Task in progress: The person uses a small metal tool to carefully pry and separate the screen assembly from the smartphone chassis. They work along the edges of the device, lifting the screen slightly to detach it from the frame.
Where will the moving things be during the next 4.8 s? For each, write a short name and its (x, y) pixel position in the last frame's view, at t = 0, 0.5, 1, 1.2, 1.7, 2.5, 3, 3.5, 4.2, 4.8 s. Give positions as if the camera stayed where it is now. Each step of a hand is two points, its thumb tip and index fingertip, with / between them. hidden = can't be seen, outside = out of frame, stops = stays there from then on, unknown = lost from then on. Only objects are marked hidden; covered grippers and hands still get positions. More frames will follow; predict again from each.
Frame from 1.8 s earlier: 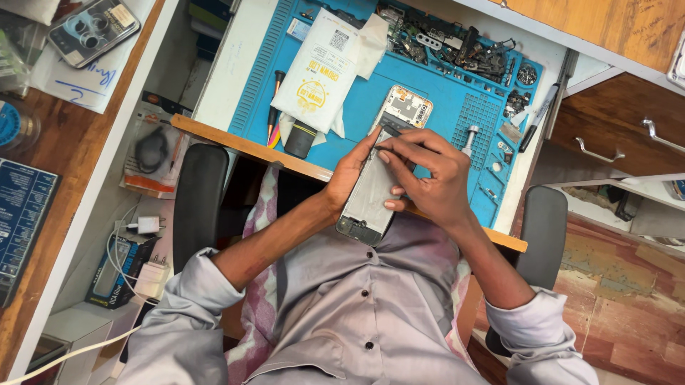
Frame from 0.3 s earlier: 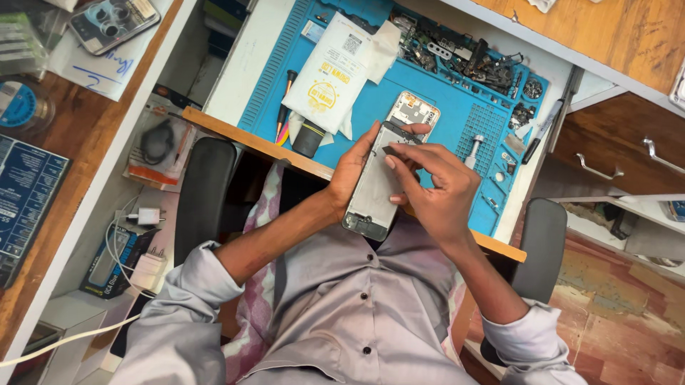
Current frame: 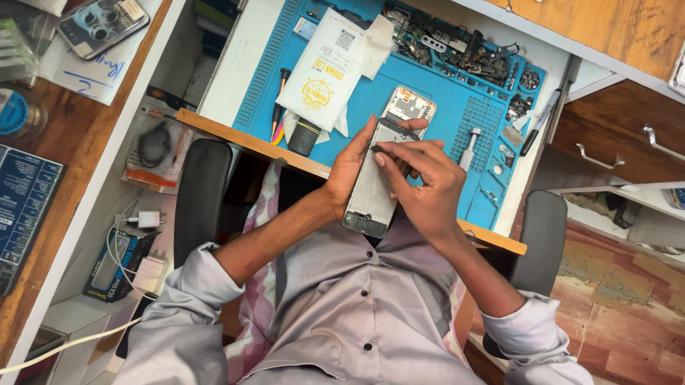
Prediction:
left hand: (370, 114)/(424, 123) (374, 113)/(424, 125) (373, 119)/(413, 134) (373, 120)/(410, 135) (374, 121)/(411, 138) (376, 122)/(406, 143) (376, 122)/(408, 149) (377, 120)/(411, 147) (378, 123)/(412, 142) (376, 124)/(410, 139)
right hand: (381, 159)/(385, 143) (378, 162)/(379, 148) (375, 168)/(374, 156) (379, 167)/(376, 154) (380, 159)/(381, 144) (383, 159)/(385, 144) (381, 162)/(381, 146) stops

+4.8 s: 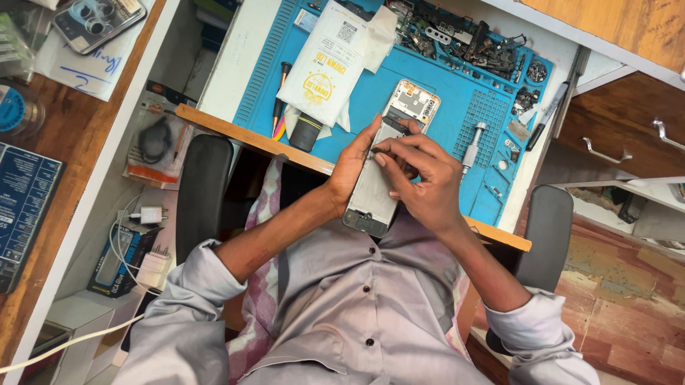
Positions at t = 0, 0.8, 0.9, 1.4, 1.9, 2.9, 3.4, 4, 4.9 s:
small metal pry blade: (378, 150) (372, 156) (372, 155) (378, 150) (374, 156) (369, 157) (368, 159) stops
right hand: (380, 158)/(381, 143) (374, 163)/(374, 149) (378, 164)/(378, 151) (381, 157)/(384, 141) (379, 163)/(378, 149) (375, 165)/(374, 151) (372, 167)/(372, 153) stops

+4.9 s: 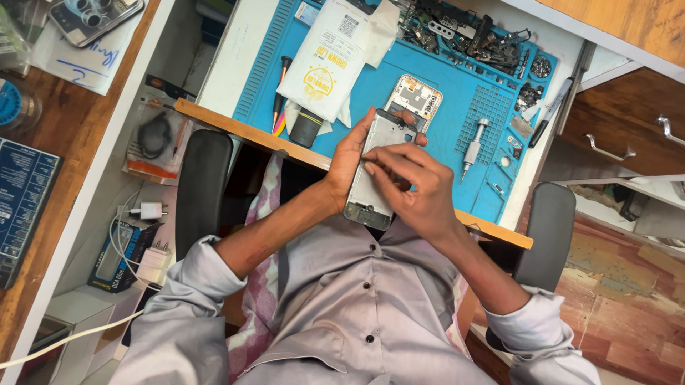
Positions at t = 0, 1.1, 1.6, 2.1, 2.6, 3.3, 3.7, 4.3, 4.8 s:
small metal pry blade: (366, 159) (363, 165) (357, 175) (360, 178) (355, 177) (366, 166) (391, 145) (418, 129) hidden
left hand: (371, 106)/(406, 121) (370, 106)/(406, 121) (363, 105)/(400, 118) (364, 105)/(399, 117) (362, 103)/(398, 116) (361, 105)/(400, 115) (361, 102)/(408, 112) (362, 101)/(411, 107) (368, 102)/(425, 115)
right hand: (369, 168)/(370, 154) (369, 172)/(368, 158) (363, 184)/(361, 168) (368, 184)/(363, 171) (360, 186)/(359, 173) (372, 174)/(369, 161) (396, 154)/(392, 143) (427, 139)/(423, 131) (665, 148)/(627, 140)

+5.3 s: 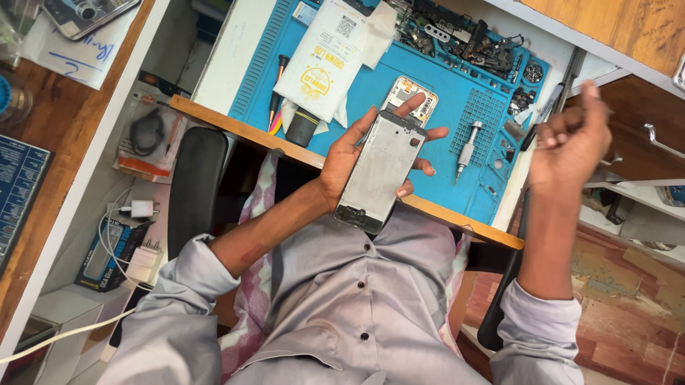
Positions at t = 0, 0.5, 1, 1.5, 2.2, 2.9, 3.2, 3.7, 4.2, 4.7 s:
phone screen assembly with silver plate: (380, 172) (382, 177) (384, 174) (408, 172) (394, 157) (382, 144) (387, 145) (396, 150) (395, 151) (384, 143)
small metal pry blade: hidden hidden (465, 140) (475, 128) (471, 128) (393, 142) (394, 145) (383, 143) (383, 143) (357, 167)
left hand: (371, 105)/(422, 93) (377, 108)/(433, 102) (386, 113)/(441, 121) (380, 114)/(431, 114) (383, 112)/(427, 122) (365, 100)/(406, 107) (370, 102)/(420, 113) (378, 108)/(430, 114) (379, 110)/(429, 117) (364, 101)/(413, 105)
right hand: (592, 89)/(583, 108) (436, 135)/(426, 137) (430, 149)/(429, 151) (452, 126)/(461, 143) (453, 118)/(445, 131) (396, 153)/(391, 113) (397, 149)/(388, 133) (389, 153)/(394, 138) (388, 151)/(394, 138) (361, 174)/(363, 161)

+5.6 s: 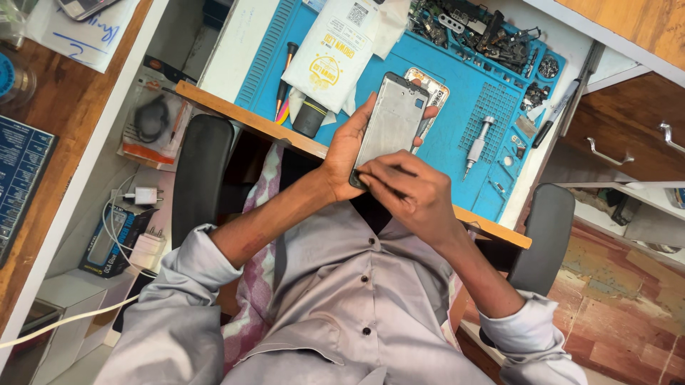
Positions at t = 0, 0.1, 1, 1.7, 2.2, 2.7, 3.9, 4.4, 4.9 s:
phone screen assembly with silver plate: (389, 135) (390, 132) (385, 130) (385, 129) (384, 129) (386, 132) (398, 145) (400, 157) (403, 150)
small metal pry blade: (359, 171) (362, 166) (359, 164) (353, 178) (353, 177) hidden hidden (510, 106) (509, 109)
left hand: (372, 91)/(421, 95) (372, 90)/(419, 92) (364, 89)/(410, 89) (365, 87)/(415, 90) (368, 83)/(413, 92) (372, 85)/(418, 93) (383, 93)/(438, 99) (395, 109)/(441, 115) (376, 90)/(441, 103)
right hand: (367, 179)/(366, 166) (369, 174)/(369, 160) (365, 171)/(366, 157) (362, 184)/(359, 171) (365, 184)/(360, 168) (376, 187)/(364, 181) (653, 107)/(615, 108) (475, 119)/(491, 119) (459, 131)/(493, 123)

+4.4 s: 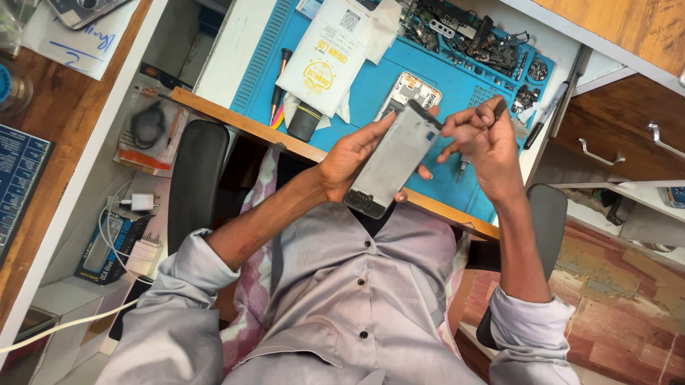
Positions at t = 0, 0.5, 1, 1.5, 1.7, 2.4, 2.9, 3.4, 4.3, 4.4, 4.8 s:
phone screen assembly with silver plate: (393, 159) (396, 152) (390, 129) (395, 139) (398, 145) (413, 174) stops
small metal pry blade: (500, 108) (499, 111) (494, 111) (489, 105) (439, 123) (383, 151) stops
left hand: (387, 112)/(433, 117) (368, 93)/(432, 106) (320, 80)/(417, 84) (333, 82)/(424, 92) (356, 90)/(428, 109) (390, 130)/(437, 145) (390, 127)/(437, 146) (387, 125)/(420, 156) (389, 129)/(419, 152) (389, 128)/(422, 153) (389, 126)/(416, 154)
right hand: (466, 120)/(481, 121) (451, 132)/(484, 125) (442, 130)/(479, 126) (492, 105)/(469, 116) (439, 131)/(439, 124) (388, 159)/(393, 144) (387, 159)/(394, 142) (382, 159)/(385, 143) stops

